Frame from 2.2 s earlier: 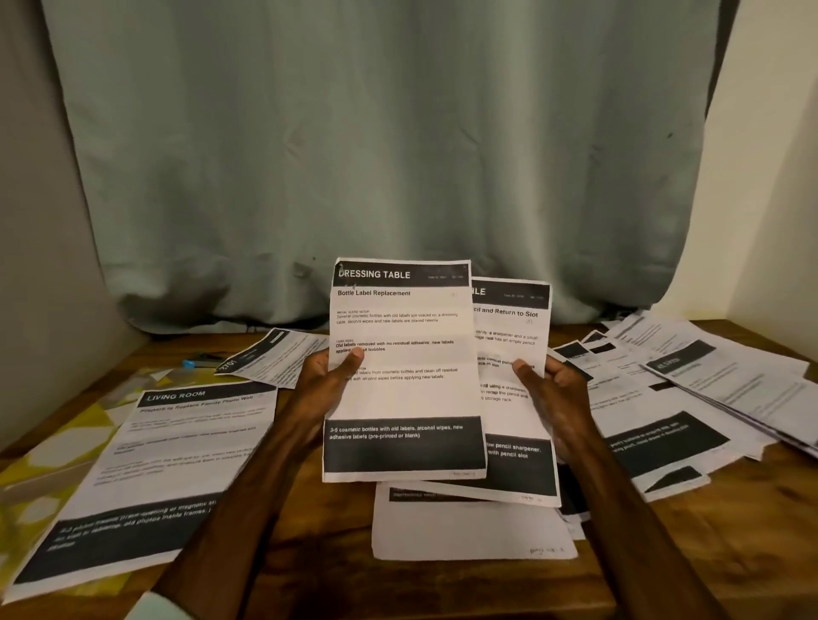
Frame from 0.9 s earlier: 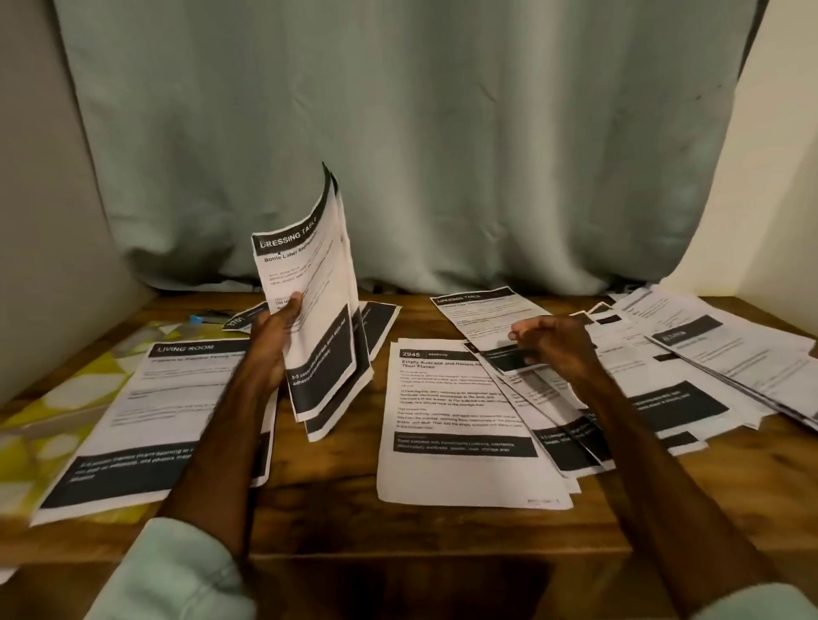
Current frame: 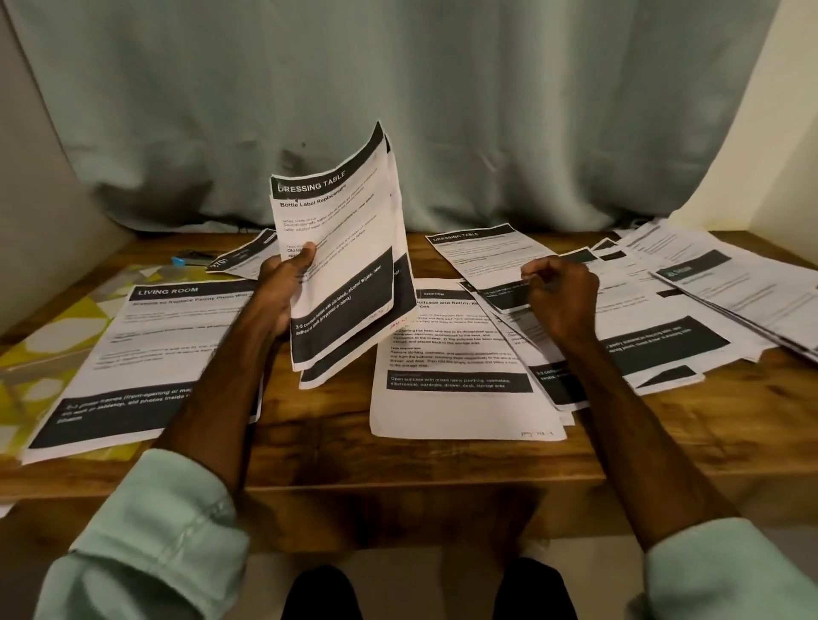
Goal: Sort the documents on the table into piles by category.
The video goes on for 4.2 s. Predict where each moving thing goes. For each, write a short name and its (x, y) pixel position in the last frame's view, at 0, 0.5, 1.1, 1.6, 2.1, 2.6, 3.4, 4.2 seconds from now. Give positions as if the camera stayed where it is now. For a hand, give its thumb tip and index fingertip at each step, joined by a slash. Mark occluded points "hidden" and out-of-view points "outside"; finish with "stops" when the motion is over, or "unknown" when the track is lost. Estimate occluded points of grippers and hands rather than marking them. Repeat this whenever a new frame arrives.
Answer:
Dressing Table papers topped by Bottle Label Replacement sheet: (340, 256) (347, 250) (371, 265) (373, 270) (381, 273) (390, 265) (407, 277) (396, 274)
Dressing Table sheet about resetting: (496, 262) (496, 262) (502, 263) (508, 260) (501, 250) (479, 201) (495, 250) (502, 236)
left hand: (318, 250)/(314, 254) (318, 251)/(319, 254) (338, 254)/(339, 260) (341, 255)/(341, 266) (347, 245)/(349, 253) (346, 237)/(348, 245) (357, 243)/(362, 245) (349, 252)/(350, 246)
right hand: (533, 279)/(525, 269) (532, 290)/(525, 278) (526, 264)/(560, 256) (518, 286)/(567, 257) (540, 253)/(548, 226) (511, 244)/(526, 213) (487, 262)/(488, 254) (498, 258)/(502, 245)

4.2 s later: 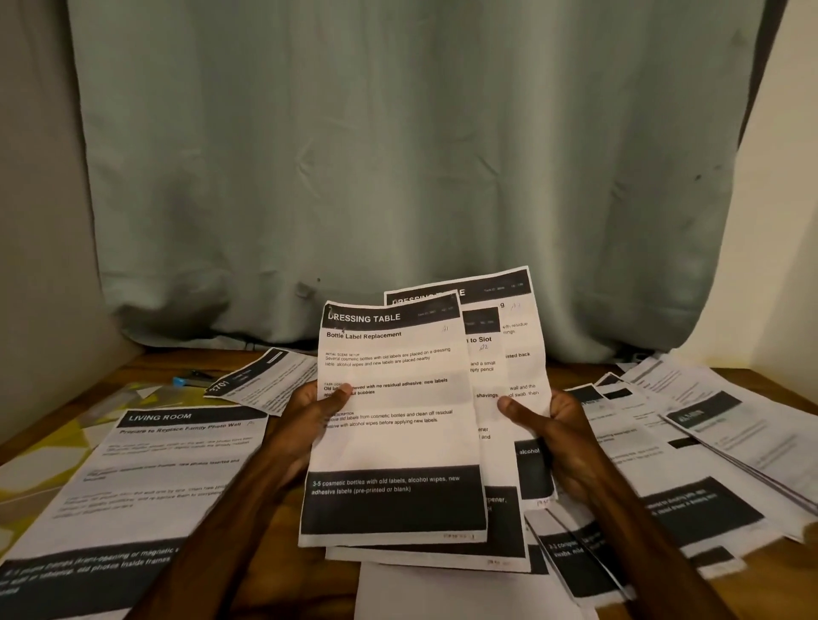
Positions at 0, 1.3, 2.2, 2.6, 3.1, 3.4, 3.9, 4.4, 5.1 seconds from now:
Dressing Table papers topped by Bottle Label Replacement sheet: (396, 415) (449, 396) (395, 537) (396, 543) (389, 513) (365, 504) (411, 521) (413, 536) (372, 476)
Living Room paper stack: (147, 505) (147, 505) (147, 505) (147, 505) (147, 505) (147, 505) (147, 505) (147, 505) (167, 494)
left hand: (350, 390)/(352, 382) (412, 386)/(395, 379) (356, 494)/(333, 448) (350, 494)/(325, 442) (331, 464)/(322, 426) (301, 465)/(298, 437) (301, 439)/(298, 432) (347, 418)/(342, 416) (276, 458)/(248, 416)
right hand: (502, 406)/(506, 390) (482, 430)/(490, 411) (462, 514)/(478, 491) (477, 515)/(487, 497) (459, 508)/(490, 476) (445, 510)/(451, 498) (461, 499)/(457, 480) (464, 505)/(461, 495) (416, 456)/(420, 441)

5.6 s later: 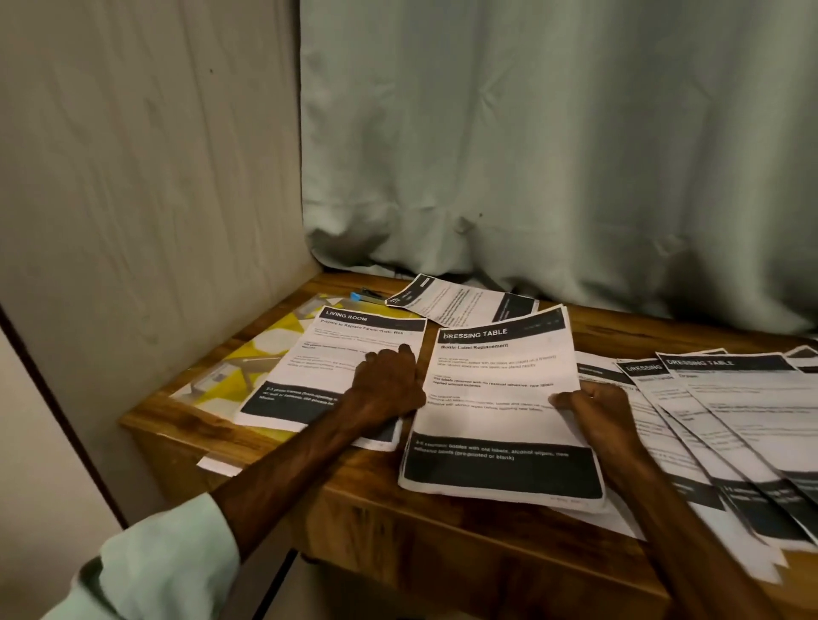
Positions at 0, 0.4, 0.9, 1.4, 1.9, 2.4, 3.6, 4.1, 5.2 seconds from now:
Dressing Table papers topped by Bottle Label Replacement sheet: (504, 403) (478, 397) (438, 387) (426, 390) stops
Living Room paper stack: (339, 371) (311, 357) (292, 352) (311, 337) stops
Dressing Table sheet about storing jewelry: (767, 422) (767, 422) (767, 422) (767, 422) (767, 422) (767, 422) (568, 355) (572, 363) (559, 338)
Dressing Table sheet with black bands: (716, 441) (716, 441) (716, 441) (716, 441) (716, 441) (716, 441) (759, 451) (760, 447) (667, 339)
Dressing Table sheet about powder: (697, 454) (697, 454) (697, 454) (697, 454) (697, 454) (697, 454) (697, 454) (697, 454) (772, 456)
left hand: (424, 395)/(404, 359) (393, 376)/(385, 351) (370, 369)/(357, 355) (377, 366)/(377, 334) (620, 409)/(623, 405) (705, 406)/(684, 398) (594, 324)/(576, 314) (585, 327)/(572, 318) (566, 299)/(553, 300)
right hand: (550, 394)/(550, 389) (529, 388)/(528, 382) (488, 381)/(488, 378) (502, 376)/(508, 384) (741, 449)/(744, 428) (761, 447)/(770, 442) (772, 420)/outside (791, 421)/outside (775, 419)/outside

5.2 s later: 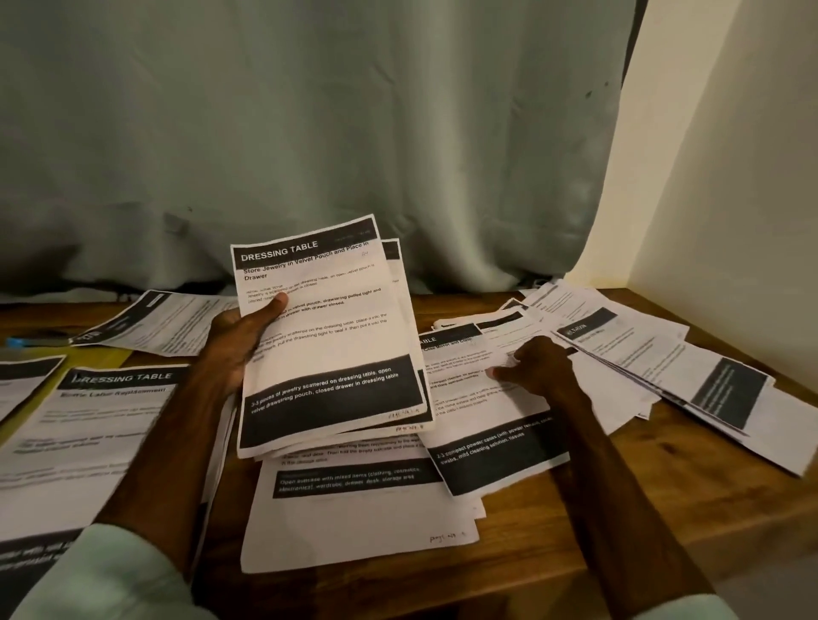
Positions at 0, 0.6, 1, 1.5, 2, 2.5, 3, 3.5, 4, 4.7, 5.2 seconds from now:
Dressing Table sheet about storing jewelry: (326, 335) (327, 316) (319, 314) (321, 330) (270, 271) (246, 285) (243, 277) (258, 233) (333, 336) (379, 265) (385, 274)
Dressing Table sheet with black bands: (400, 320) (396, 316) (393, 313) (363, 406) (344, 324) (316, 357) (329, 384) (344, 412) (359, 443) hidden hidden
Dressing Table sheet about powder: (483, 407) (464, 367) (440, 303) (371, 429) (350, 348) (322, 368) (332, 399) (345, 433) (359, 472) hidden hidden
2945 Empty Suitcase sheet: (358, 476) (358, 476) (358, 476) (358, 476) (358, 476) (372, 445) (382, 445) (380, 493) stops
left hand: (289, 299)/(284, 301) (291, 288)/(302, 281) (303, 292)/(307, 288) (272, 288)/(279, 290) (201, 274)/(228, 270) (197, 280)/(222, 275) (206, 270)/(227, 263) (221, 249)/(256, 235) (286, 294)/(308, 295) (332, 235)/(328, 220) (313, 267)/(306, 260)
right hand: (487, 370)/(516, 361) (491, 321)/(495, 326) (441, 284)/(441, 283) (472, 293)/(438, 312) (434, 359)/(440, 364) (397, 388)/(427, 377) (397, 384)/(419, 375) (410, 303)/(411, 303) (455, 280)/(403, 307) (424, 294)/(431, 278) (404, 287)/(417, 265)

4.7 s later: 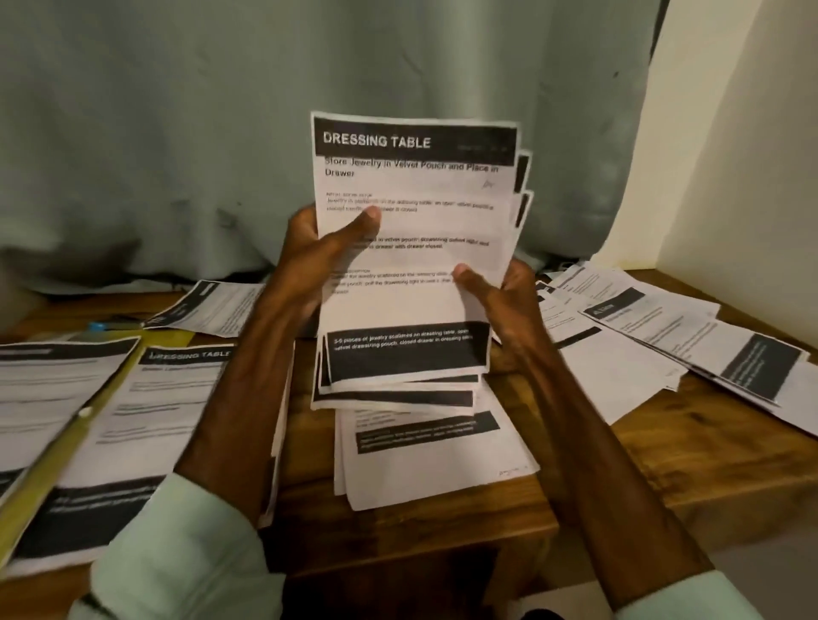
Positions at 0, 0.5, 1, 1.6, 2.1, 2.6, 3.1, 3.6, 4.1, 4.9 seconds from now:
Dressing Table papers topped by Bottle Label Replacement sheet: (143, 441) (143, 441) (143, 441) (158, 439) (155, 373) (224, 465) (277, 279) (350, 321) (374, 362) (373, 415)
Dressing Table sheet about storing jewelry: (412, 249) (405, 260) (366, 369) (375, 382) (343, 398) (293, 276) (210, 71) hidden hidden hidden
left hand: (377, 219)/(370, 206) (359, 249)/(350, 244) (267, 496)/(249, 435) (266, 490)/(240, 447) (149, 400)/(116, 369) (306, 483)/(283, 454) (192, 234)/(189, 234) (298, 261)/(292, 253) (325, 229)/(272, 155) (374, 283)/(372, 286)
right hand: (458, 273)/(465, 258) (441, 265)/(451, 245) (394, 361)/(407, 344) (408, 379)/(415, 355) (370, 385)/(388, 365) (293, 394)/(292, 388) (345, 240)/(344, 218) (402, 270)/(410, 249) (415, 295)/(419, 271) (415, 329)/(404, 340)

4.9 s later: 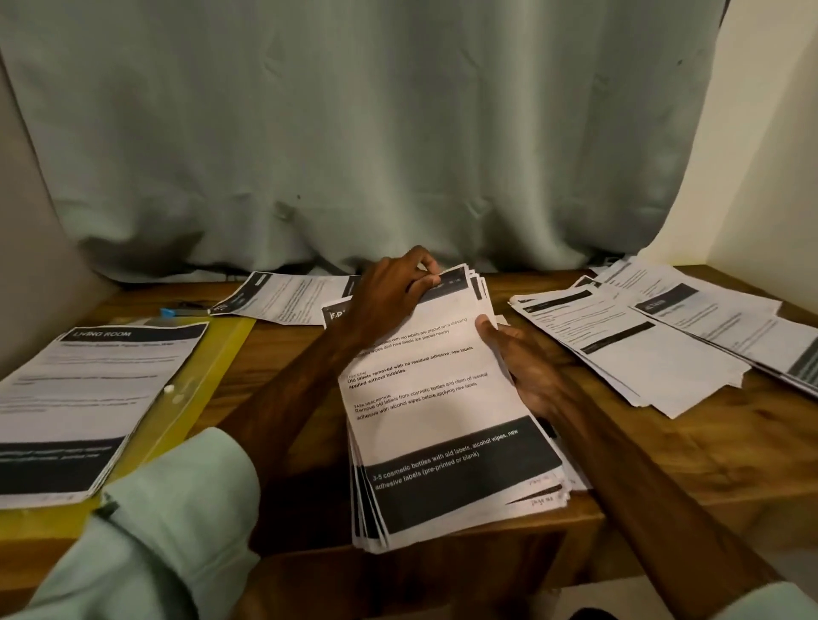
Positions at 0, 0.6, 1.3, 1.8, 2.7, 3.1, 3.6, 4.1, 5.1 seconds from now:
Dressing Table papers topped by Bottle Label Replacement sheet: (437, 399) (436, 412) (447, 426) (447, 433) (445, 430) (445, 434) (444, 434) (439, 435) (445, 429)
left hand: (438, 273)/(436, 276) (417, 300)/(418, 295) (419, 354)/(416, 337) (415, 377)/(417, 349) (417, 360)/(412, 319) (419, 384)/(427, 353) (420, 384)/(429, 355) (418, 385)/(430, 356) (420, 348)/(418, 314)
right hand: (477, 318)/(463, 329) (472, 329)/(466, 345) (480, 341)/(482, 327) (448, 348)/(470, 335) (479, 323)/(473, 316) (474, 357)/(469, 333) (464, 357)/(469, 323) (468, 336)/(471, 332) (485, 281)/(460, 322)

